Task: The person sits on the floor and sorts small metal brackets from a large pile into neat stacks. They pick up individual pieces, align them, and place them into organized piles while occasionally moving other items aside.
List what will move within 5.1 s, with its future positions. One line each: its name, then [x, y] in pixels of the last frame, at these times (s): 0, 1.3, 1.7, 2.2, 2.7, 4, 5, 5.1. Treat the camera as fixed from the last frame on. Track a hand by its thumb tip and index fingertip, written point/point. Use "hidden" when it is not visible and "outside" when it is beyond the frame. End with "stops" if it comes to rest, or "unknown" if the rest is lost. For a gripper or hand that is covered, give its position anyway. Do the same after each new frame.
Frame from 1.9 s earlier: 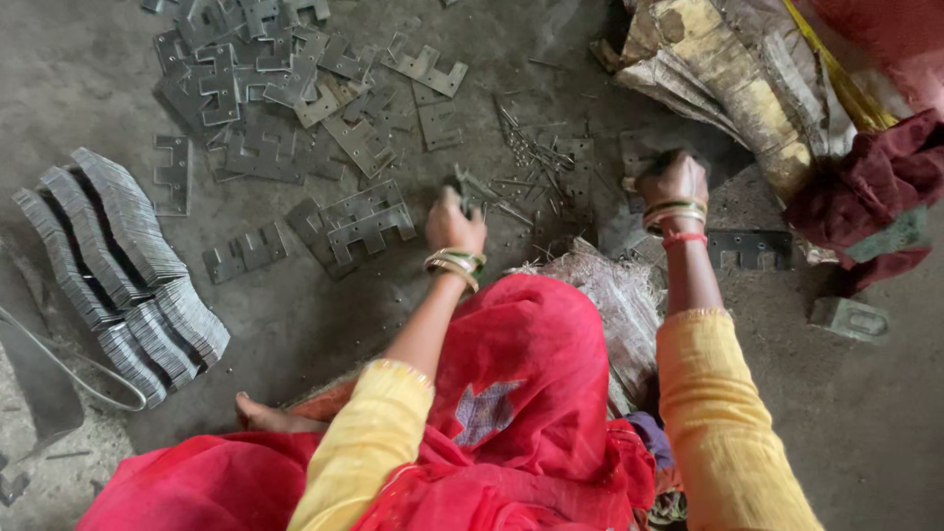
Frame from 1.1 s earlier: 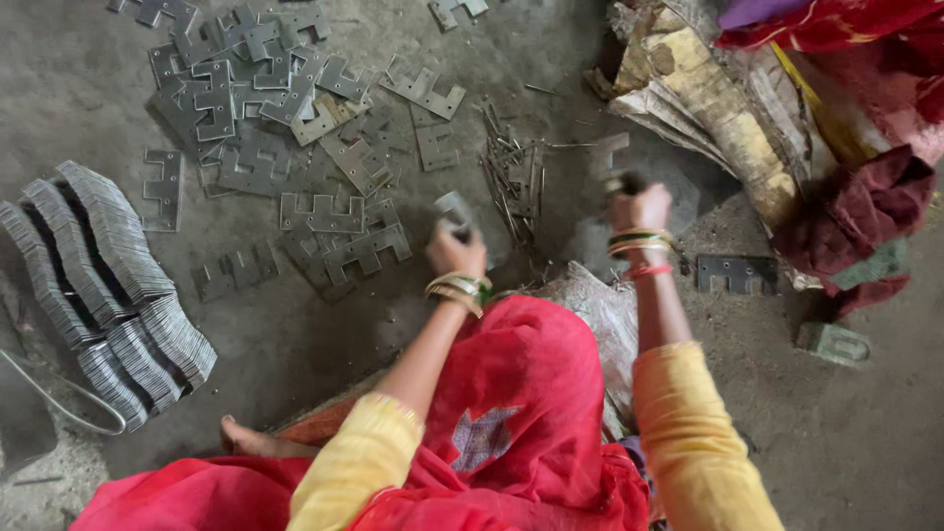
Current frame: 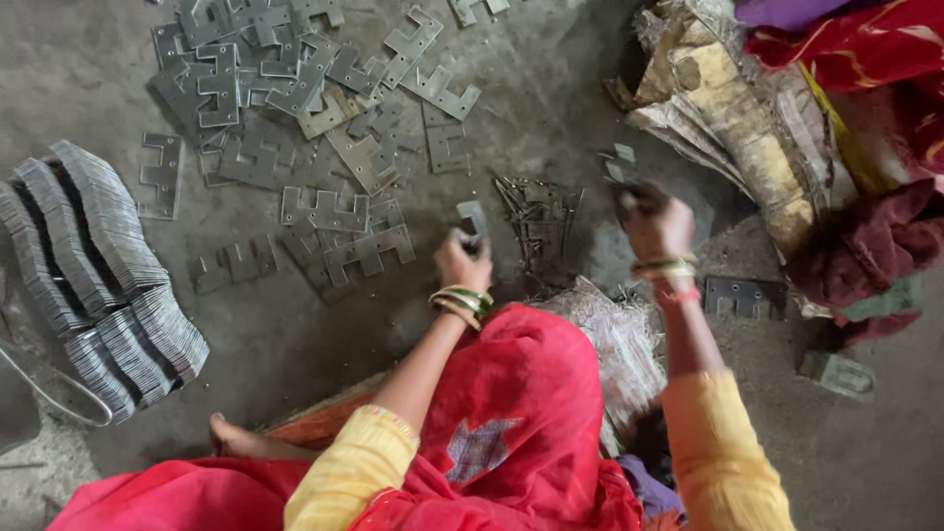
bunch of metal scraps and thin strips: [540, 218] [501, 202] [464, 170] [73, 290] outside hidden hidden hidden
small notched metal plate: [472, 224] [488, 198] hidden hidden hidden hidden hidden hidden
small notched metal plate: [622, 174] [527, 196] hidden hidden hidden hidden hidden hidden
left hand: [485, 239]/[472, 244] [508, 215]/[495, 218] [489, 175]/[481, 178] [145, 255]/[159, 255] outside outside outside outside
right hand: [623, 201]/[622, 197] [530, 206]/[527, 189] [493, 167]/[486, 156] [145, 255]/[129, 235] outside [223, 296]/[217, 257] [417, 299]/[419, 272] [421, 306]/[421, 279]

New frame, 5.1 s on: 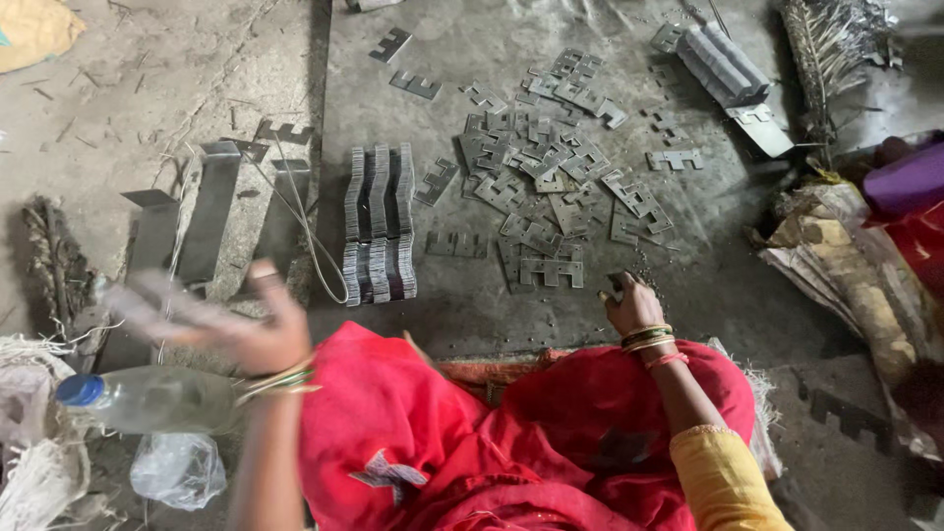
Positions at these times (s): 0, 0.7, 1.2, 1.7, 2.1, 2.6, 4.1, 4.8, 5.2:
small stack of E-shaped metal plates: hidden hidden hidden [523, 299] [491, 301] [495, 296] [500, 287] [512, 288] [499, 276]
E-shaped metal plate: [552, 271] [552, 271] [552, 271] [526, 284] hidden hidden hidden hidden hidden
left hand: [256, 277]/[158, 298] [483, 252]/[466, 236] [515, 288]/[507, 284] [511, 278]/[510, 290] [498, 290]/[496, 284] [492, 270]/[493, 268] [508, 278]/[500, 267] [510, 291]/[503, 271] [501, 294]/[489, 280]
right hand: [603, 294]/[611, 275] [569, 332]/[599, 308] [566, 341]/[587, 314] [568, 289]/[569, 268] [585, 299]/[581, 270] [556, 271]/[558, 260] [541, 293]/[555, 287] [383, 254]/[367, 236] [538, 243]/[539, 227]

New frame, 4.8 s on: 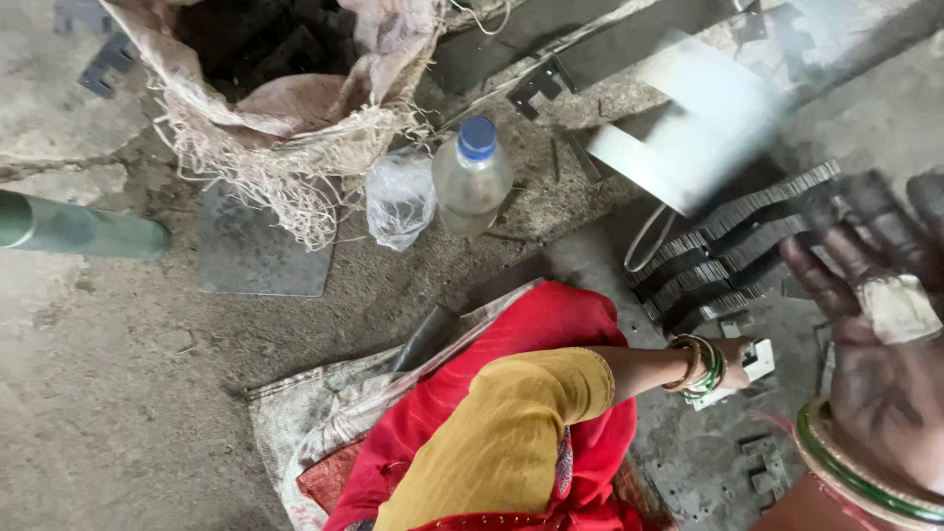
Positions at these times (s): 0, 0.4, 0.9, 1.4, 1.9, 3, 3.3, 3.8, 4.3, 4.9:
small stack of E-shaped metal plates: [737, 372] [745, 348] [716, 341] [714, 341] [728, 314] [722, 406] [719, 400] [735, 391] [748, 377] [716, 357]
left hand: [735, 375]/[753, 349] [722, 359]/[731, 333] [734, 352]/[737, 336] [745, 349]/[739, 326] [750, 344]/[729, 310] [762, 387]/[748, 405] [753, 357]/[737, 403] [761, 350]/[749, 387] [772, 331]/[773, 369] [720, 324]/[730, 310]
right hand: [852, 325]/[862, 276] [846, 418]/[868, 408] [760, 462]/[793, 444] [777, 377]/[797, 373] [760, 383]/[776, 377] [787, 501]/[796, 474] [861, 434]/[907, 424] [853, 439]/[886, 451] [820, 431]/[837, 448] [792, 386]/[812, 383]

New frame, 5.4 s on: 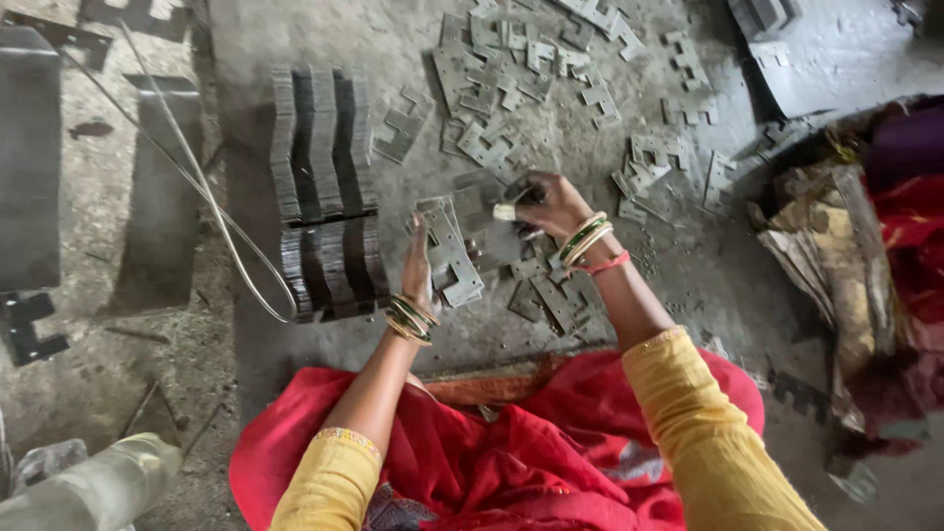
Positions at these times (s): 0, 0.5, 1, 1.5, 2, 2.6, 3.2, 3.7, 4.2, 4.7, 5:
small stack of E-shaped metal plates: [448, 251] [461, 257] [465, 261] [462, 259] [463, 258] [464, 262] [467, 253] [462, 261] stops
left hand: [421, 232]/[421, 216] [438, 223]/[460, 227] [447, 224]/[465, 231] [437, 226]/[452, 222] [453, 236]/[462, 226] [453, 226]/[463, 221] [451, 237]/[469, 235] [462, 241]/[470, 239] [455, 232]/[468, 228] [446, 231]/[466, 224] [458, 236]/[467, 228]
right hand: [510, 210]/[519, 192] [562, 281]/[587, 250] [564, 262]/[564, 250] [537, 260]/[521, 238] [542, 211]/[556, 189] [547, 235]/[542, 205] [540, 236]/[542, 217] [547, 299]/[560, 272] [565, 246]/[576, 215] [556, 245]/[555, 221] [597, 294]/[567, 287]

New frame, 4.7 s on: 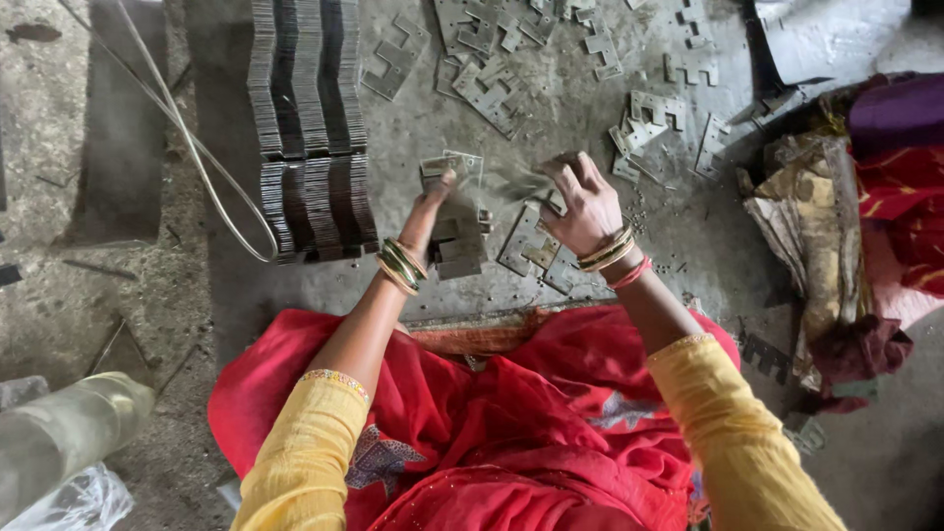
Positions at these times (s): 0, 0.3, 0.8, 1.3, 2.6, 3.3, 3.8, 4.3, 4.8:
left hand: [434, 181]/[455, 176] [447, 187]/[456, 180] [444, 184]/[449, 176] [452, 193]/[468, 190] [423, 178]/[433, 171] [438, 174]/[470, 187] [417, 175]/[443, 171] [421, 178]/[441, 162] [425, 180]/[438, 164]
right hand: [549, 204]/[550, 178] [585, 258]/[555, 249] [597, 241]/[580, 233] [536, 237]/[511, 225] [576, 217]/[585, 178] [562, 228]/[569, 202] [515, 233]/[529, 198] [499, 232]/[517, 196] [524, 217]/[535, 202]

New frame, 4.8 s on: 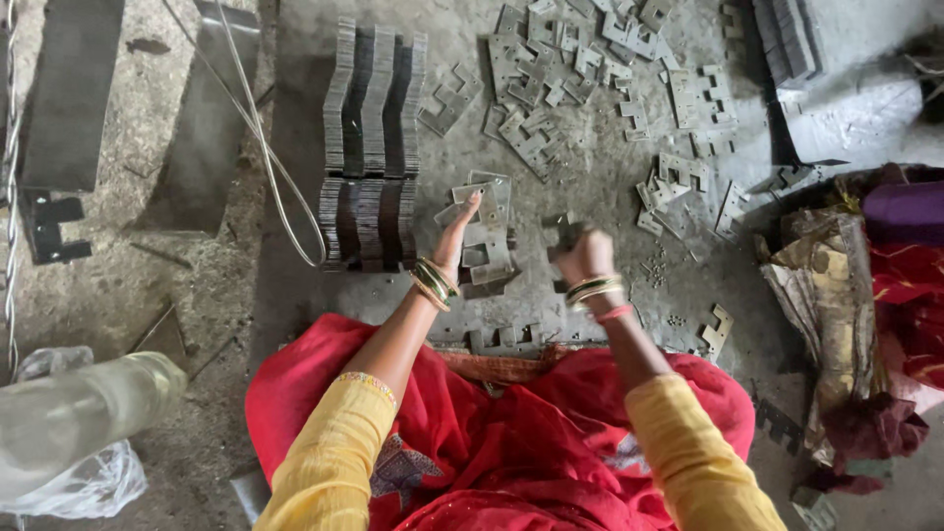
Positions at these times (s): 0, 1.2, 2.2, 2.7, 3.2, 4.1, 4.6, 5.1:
bent wire loop: [261, 136] [261, 136] [261, 136] [261, 136] [261, 136] [261, 136] [233, 82] [62, 112]
small stack of E-shaped metal plates: [485, 233] [495, 222] [487, 233] [513, 273] [512, 293] [512, 283] stops
left hand: [469, 203]/[479, 191] [475, 188]/[491, 171] [472, 202]/[492, 201] [502, 295]/[508, 271] [508, 320]/[501, 283] [506, 246]/[471, 202] [283, 214]/[264, 207] [286, 209]/[247, 192]
right hand: [553, 249]/[564, 237] [514, 345]/[507, 304] [533, 240]/[540, 215] [509, 309]/[553, 246] [498, 312]/[507, 269] [502, 304]/[517, 268] [506, 314]/[532, 262] [508, 309]/[534, 256]

